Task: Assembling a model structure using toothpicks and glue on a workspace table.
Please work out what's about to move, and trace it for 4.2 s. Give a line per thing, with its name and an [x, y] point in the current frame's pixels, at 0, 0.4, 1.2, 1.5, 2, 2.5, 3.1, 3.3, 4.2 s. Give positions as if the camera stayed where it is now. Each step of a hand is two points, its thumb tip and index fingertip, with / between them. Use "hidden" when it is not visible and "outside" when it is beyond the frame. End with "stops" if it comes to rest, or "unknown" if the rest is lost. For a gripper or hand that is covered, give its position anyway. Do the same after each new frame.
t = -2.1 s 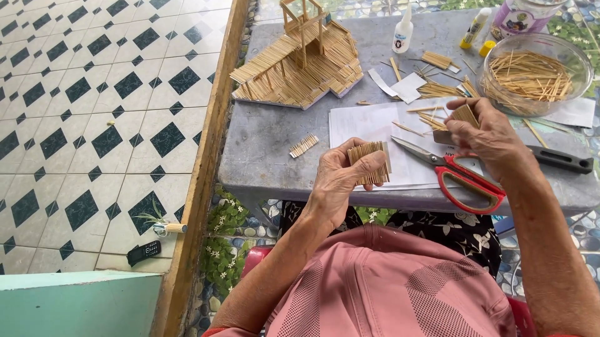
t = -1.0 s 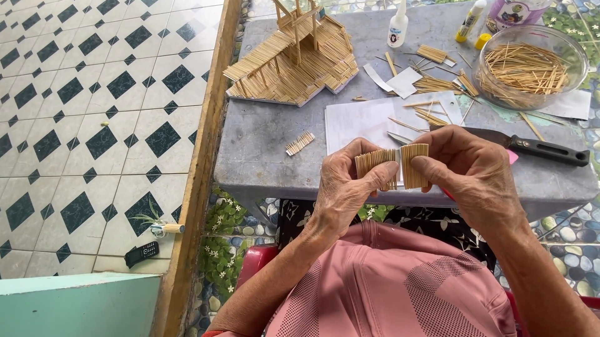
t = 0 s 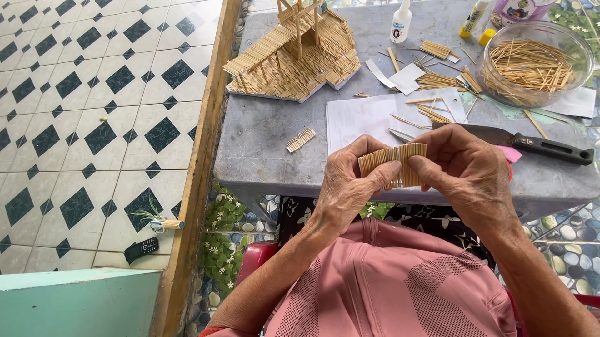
toothpick panel with white paper tab: [380, 166] [378, 165] [353, 150] [332, 140] [328, 138] [333, 130] stops
rectangular toothpick panel: [412, 163] [410, 163] [411, 149] [404, 162] [404, 164] stops
white conical glue cap: [406, 3] [406, 3] [406, 3] [406, 3] [406, 3] [406, 3] outside outside outside
left hand: [397, 163]/[391, 164] [396, 164]/[389, 167] [370, 148]/[363, 148] [344, 137]/[340, 134] [338, 137]/[335, 128] [342, 131]/[337, 130] [345, 126]/[339, 128] stops
right hand: [412, 159]/[417, 155] [410, 160]/[414, 154] [411, 146]/[409, 142] [399, 161]/[401, 152] [395, 157]/[395, 151] [415, 54]/[418, 49] outside stops

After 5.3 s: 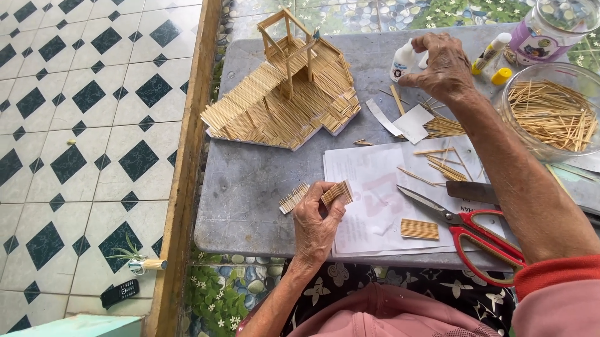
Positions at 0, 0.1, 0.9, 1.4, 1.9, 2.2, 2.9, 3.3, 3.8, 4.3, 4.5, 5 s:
toothpick panel with white paper tab: [337, 194] [336, 192] [328, 198] [325, 203] stops
small white glue bottle: [403, 62] [403, 59] [381, 166] [387, 198] [388, 199] [384, 194] [381, 196] [381, 198] [381, 197] [380, 198] [378, 197] [380, 186]
left hand: [344, 195]/[340, 193] [342, 194]/[339, 189] [331, 202]/[323, 182] [327, 206]/[319, 184] [325, 204]/[321, 182] stops
right hand: [404, 82]/[414, 46] [396, 80]/[410, 49] [376, 186]/[379, 154] [379, 213]/[380, 184] [374, 210]/[379, 185] [372, 206]/[382, 178] [368, 205]/[378, 181] [369, 206]/[376, 182] [369, 205]/[378, 182] [367, 204]/[377, 180] [366, 204]/[376, 180] [367, 191]/[378, 169]

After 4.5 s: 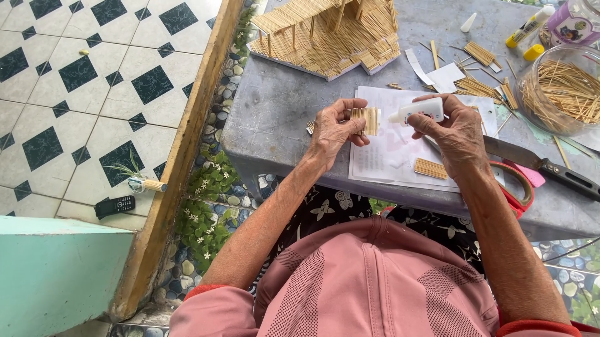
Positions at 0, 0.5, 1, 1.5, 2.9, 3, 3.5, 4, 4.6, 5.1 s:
rectangular toothpick panel: [430, 168] [430, 168] [430, 168] [430, 168] [430, 168] [430, 166] [425, 157] [394, 120] [394, 121] [388, 123]
small white glue bottle: [421, 111] [423, 104] [435, 98] [478, 34] [426, 29] stops
right hand: [408, 117]/[418, 103] [410, 107]/[420, 95] [426, 100]/[433, 90] [477, 34]/[465, 34] [435, 145]/[436, 140] [431, 162]/[434, 153] [433, 158]/[437, 155] [397, 121]/[405, 102] [394, 120]/[406, 104] [392, 121]/[400, 107]

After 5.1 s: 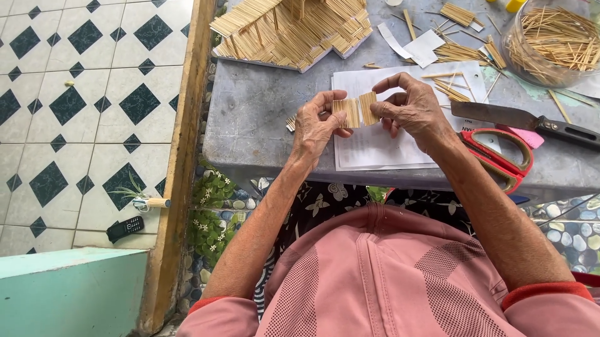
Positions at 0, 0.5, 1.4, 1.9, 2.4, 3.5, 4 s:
toothpick panel with white paper tab: [346, 113] [322, 105] [259, 125] [262, 137] stops
rectangular toothpick panel: [369, 108] [364, 95] [297, 119] [285, 128] [281, 129] stops
left hand: [343, 114]/[345, 93] [319, 107]/[315, 87] [253, 124]/[247, 107] [258, 133]/[252, 116] [271, 139]/[255, 121] [267, 139]/[262, 131] [267, 140]/[262, 131]
right hand: [368, 107]/[376, 90] [366, 94]/[368, 76] [299, 120]/[305, 119] [286, 126]/[287, 114] [283, 124]/[281, 113] stops

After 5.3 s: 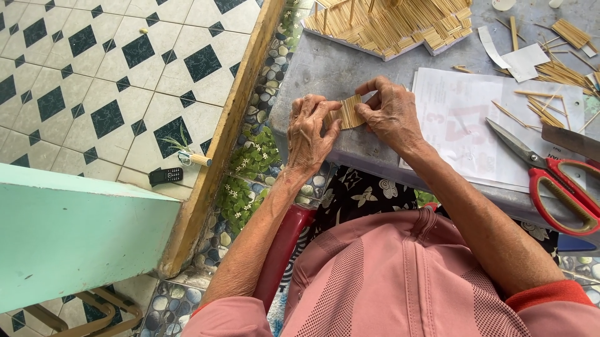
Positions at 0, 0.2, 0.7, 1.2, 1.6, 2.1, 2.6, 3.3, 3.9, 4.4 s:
left hand: [340, 119]/[338, 108] [339, 119]/[338, 107] [339, 120]/[337, 107] [338, 120]/[337, 105] [339, 120]/[335, 101] [340, 119]/[337, 100] [341, 120]/[337, 101] [342, 121]/[338, 100] [329, 99]/[329, 89] [325, 87]/[326, 88]
right hand: [357, 105]/[357, 92] [357, 106]/[357, 93] [360, 106]/[358, 94] [356, 109]/[361, 97] [356, 112]/[361, 95] [353, 113]/[358, 95] [358, 113]/[353, 103] [368, 111]/[365, 100] [546, 104]/[548, 107] [522, 109]/[526, 108]

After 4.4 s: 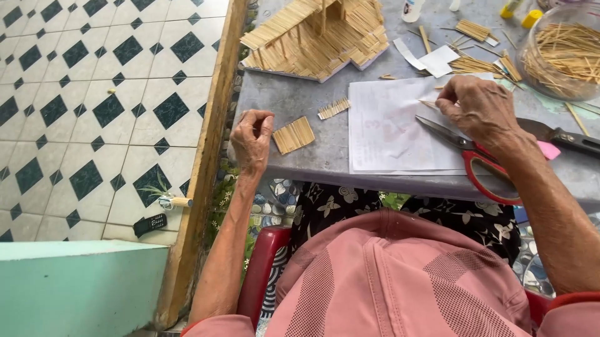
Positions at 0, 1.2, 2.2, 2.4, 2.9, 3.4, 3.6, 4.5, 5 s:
single toothpick: [429, 102] [441, 104] [307, 131] [304, 131] [304, 130] [305, 132] [308, 137] [385, 118] [434, 106]
left hand: [269, 116]/[270, 117] [295, 116]/[298, 115] [297, 147]/[278, 126] [299, 151]/[279, 127] [297, 148]/[282, 128] stops
right hand: [443, 102]/[446, 101] [440, 105]/[439, 99] [322, 132]/[316, 129] [320, 131]/[312, 127] [319, 130]/[312, 130] [318, 132]/[315, 132] [318, 133]/[315, 133] [362, 115]/[358, 110] [439, 108]/[438, 104]

